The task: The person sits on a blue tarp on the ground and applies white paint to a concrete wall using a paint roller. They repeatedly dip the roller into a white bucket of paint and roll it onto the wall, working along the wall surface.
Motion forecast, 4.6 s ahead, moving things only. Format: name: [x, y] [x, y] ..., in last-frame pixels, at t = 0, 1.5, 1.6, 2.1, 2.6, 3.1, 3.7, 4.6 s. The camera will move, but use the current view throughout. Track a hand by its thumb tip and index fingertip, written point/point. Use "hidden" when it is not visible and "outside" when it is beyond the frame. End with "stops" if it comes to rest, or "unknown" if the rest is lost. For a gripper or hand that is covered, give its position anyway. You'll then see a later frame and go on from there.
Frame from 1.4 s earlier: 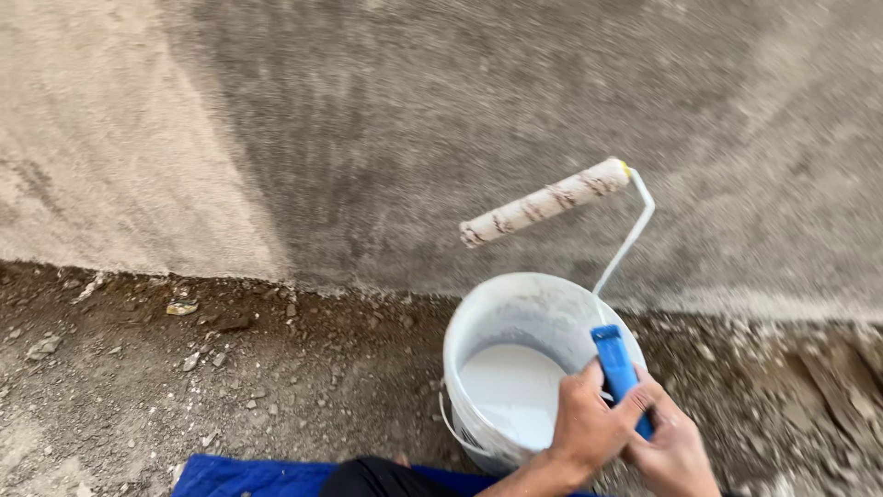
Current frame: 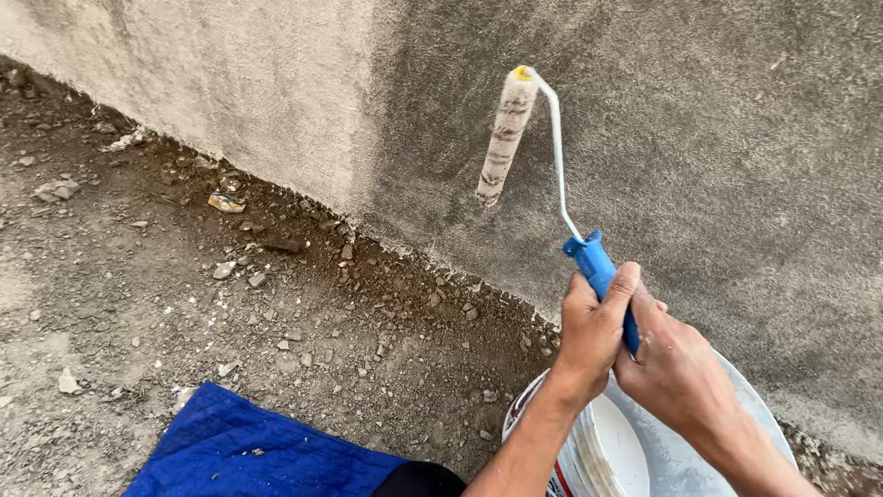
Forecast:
paint roller with blue handle: [560, 179] [557, 195] [558, 193] [541, 203] [483, 187] [428, 167] [575, 213] [426, 204]
left hand: [629, 268]/[620, 273] [634, 280]/[593, 289] [632, 281]/[594, 288] [619, 280]/[594, 271] [549, 253]/[541, 235] [507, 240]/[484, 224] [658, 295]/[666, 303] [487, 249]/[501, 248]
right hand: [623, 343]/[631, 295] [613, 342]/[629, 315] [610, 340]/[634, 316] [614, 317]/[624, 308] [547, 281]/[553, 252] [506, 240]/[504, 217] [657, 338]/[666, 294] [505, 269]/[505, 253]

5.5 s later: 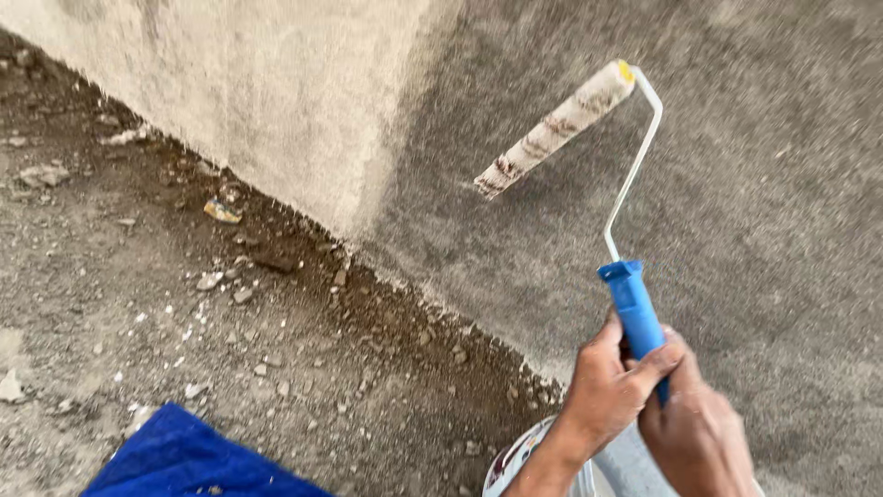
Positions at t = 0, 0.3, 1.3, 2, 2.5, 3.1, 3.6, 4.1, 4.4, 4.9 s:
paint roller with blue handle: [624, 193] [619, 205] outside outside [746, 195] [696, 94] [575, 33] [642, 214] [662, 268] [798, 221]
left hand: [680, 348]/[661, 322] [662, 350]/[639, 324] [730, 381]/[699, 293] [719, 364]/[678, 289] [760, 394]/[726, 377] [715, 344]/[666, 288] [637, 303]/[592, 268] [713, 364]/[684, 343] [781, 441]/[730, 406] [842, 488]/[783, 398]
right hand: [645, 375]/[668, 327] [630, 372]/[644, 335] [769, 76]/[736, 84] [743, 87]/[740, 117] [722, 328]/[703, 330] [669, 233]/[671, 265] [585, 125]/[588, 143] [648, 338]/[654, 364] [688, 402]/[690, 418] [798, 358]/[786, 390]

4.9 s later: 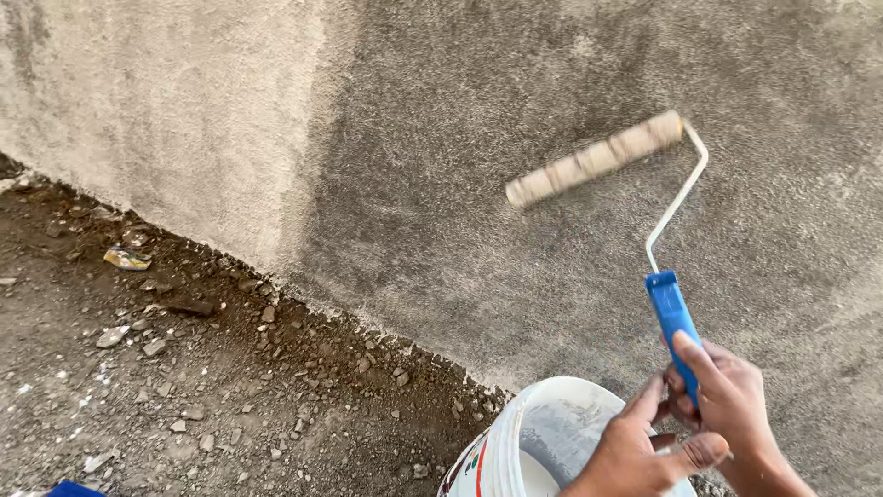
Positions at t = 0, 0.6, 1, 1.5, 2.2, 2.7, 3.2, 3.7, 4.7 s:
paint roller with blue handle: [668, 217] [471, 184] [359, 209] [465, 252] [701, 396] [692, 428] [709, 429] [751, 484] outside
left hand: [717, 450]/[675, 376] [573, 321]/[544, 291] [446, 282]/[426, 275] [588, 343]/[563, 321] outside outside outside outside outside
right hand: [683, 338]/[678, 368] [535, 281]/[534, 297] [428, 292]/[438, 283] [529, 327]/[538, 323] outside outside outside outside outside

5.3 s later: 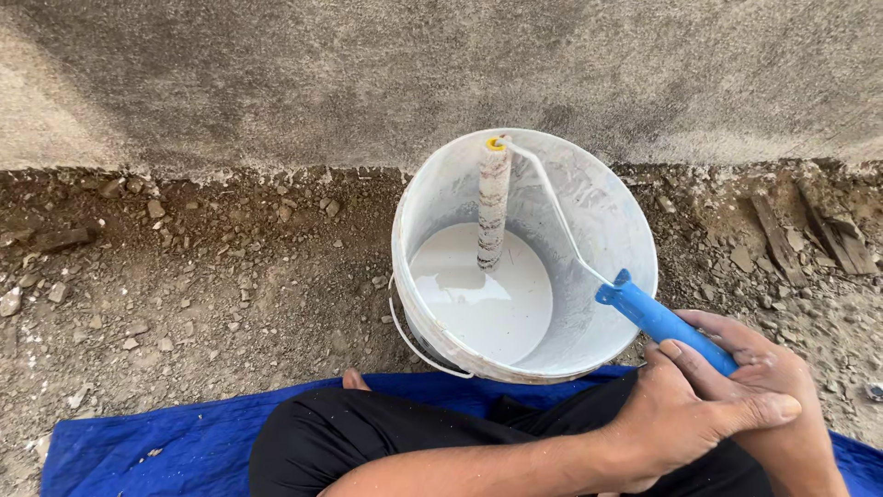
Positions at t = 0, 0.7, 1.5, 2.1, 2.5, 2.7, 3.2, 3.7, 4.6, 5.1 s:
paint roller with blue handle: [567, 232] [631, 182] hidden outside outside outside outside outside outside [743, 43]
left hand: [773, 426]/[738, 390] [765, 350]/[747, 331] outside outside outside outside [713, 61]/[673, 117] [812, 18]/[757, 88] outside/[720, 49] [685, 140]/[662, 178]
right hand: [672, 352]/[684, 319] [721, 340]/[719, 309] outside [729, 51]/[698, 17] [698, 197]/[675, 182] [687, 210]/[665, 192] [754, 223]/[730, 201] [729, 223]/[708, 205] [719, 237]/[705, 202] [715, 249]/[710, 197]

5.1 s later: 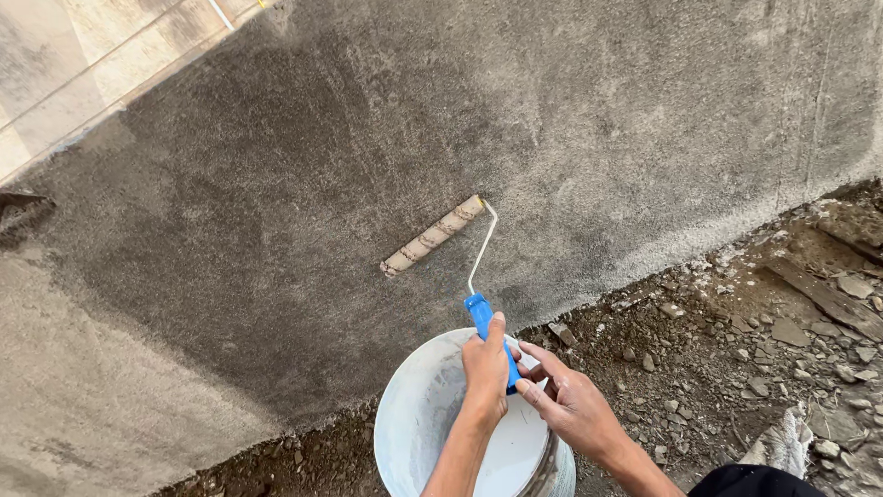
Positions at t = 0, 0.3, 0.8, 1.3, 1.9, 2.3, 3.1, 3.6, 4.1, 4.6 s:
paint roller with blue handle: [479, 260] [480, 262] [478, 263] [473, 264] [413, 248] [402, 248] [253, 191] [211, 172] [439, 182] [489, 159]
left hand: [496, 315]/[506, 340] [504, 320]/[511, 341] [516, 329]/[510, 348] [481, 380]/[483, 349] [433, 399]/[432, 359] [418, 413]/[432, 364] [386, 402]/[406, 359] [380, 400]/[402, 359] [401, 402]/[411, 358] [403, 398]/[416, 355]
right hand: [520, 388]/[521, 346] [512, 387]/[513, 345] [504, 378]/[514, 336] [498, 363]/[505, 338] [446, 338]/[459, 300] [432, 334]/[448, 291] [314, 276]/[316, 226] [289, 252]/[281, 210] [503, 266]/[510, 216] [575, 232]/[573, 184]

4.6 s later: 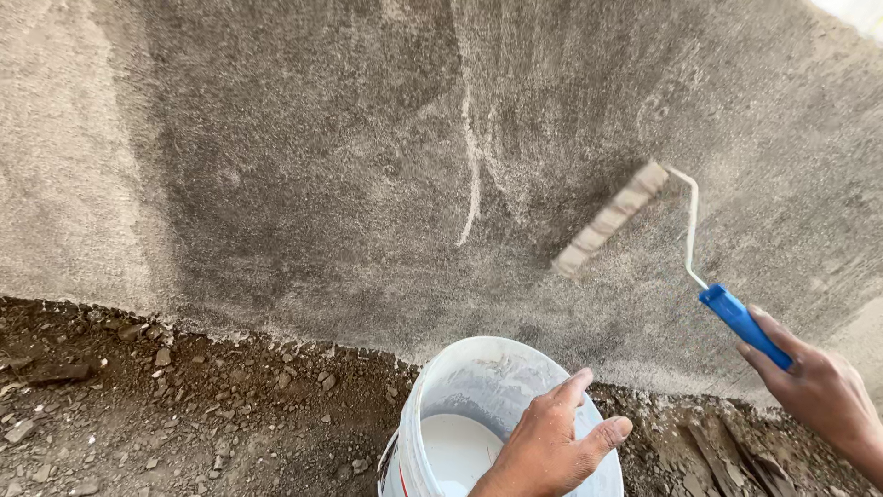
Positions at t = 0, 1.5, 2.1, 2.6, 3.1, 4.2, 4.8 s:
paint roller with blue handle: [691, 239] [514, 169] [706, 216] [564, 177] [529, 218] [575, 42] [534, 237]
left hand: [625, 426]/[581, 373] [592, 407]/[557, 358] [632, 436]/[592, 382] [633, 369]/[606, 350] [577, 321]/[570, 327] [528, 161]/[517, 190] [516, 318]/[509, 342]
right hand: [743, 353]/[760, 315] [598, 261]/[592, 214] [781, 324]/[790, 280] [625, 286]/[626, 238] [576, 337]/[613, 280] [548, 238]/[590, 173] [521, 384]/[530, 342]

